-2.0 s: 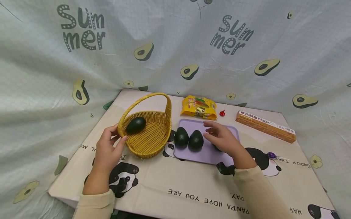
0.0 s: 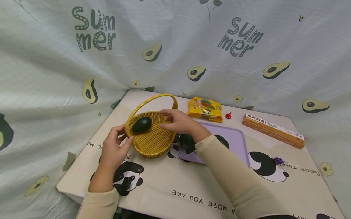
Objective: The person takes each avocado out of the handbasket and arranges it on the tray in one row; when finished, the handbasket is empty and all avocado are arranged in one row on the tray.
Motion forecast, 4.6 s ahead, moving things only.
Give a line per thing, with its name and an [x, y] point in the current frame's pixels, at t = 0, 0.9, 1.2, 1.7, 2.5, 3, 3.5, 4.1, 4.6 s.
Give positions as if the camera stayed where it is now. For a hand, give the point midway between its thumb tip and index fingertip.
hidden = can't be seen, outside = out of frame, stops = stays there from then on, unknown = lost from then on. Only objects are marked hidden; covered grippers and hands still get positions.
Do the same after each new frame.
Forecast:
dark green avocado: [142, 125] [142, 125] [142, 125] [142, 125] [144, 128] [146, 130] [151, 128] [159, 123] [172, 124]
right hand: [157, 120] [146, 119] [145, 119] [139, 121] [140, 128] [141, 129] [144, 126] [152, 124] [164, 126]

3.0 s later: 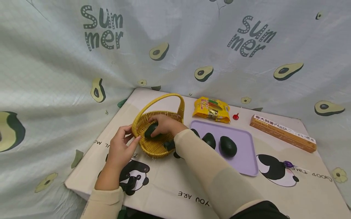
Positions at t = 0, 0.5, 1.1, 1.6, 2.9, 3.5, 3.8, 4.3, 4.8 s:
dark green avocado: [152, 130] [157, 128] [166, 124] [179, 125] [227, 122] [240, 134] [245, 139] [240, 147] [239, 149]
right hand: [147, 128] [150, 126] [159, 125] [171, 127] [217, 121] [232, 129] [236, 135] [234, 143] [233, 143]

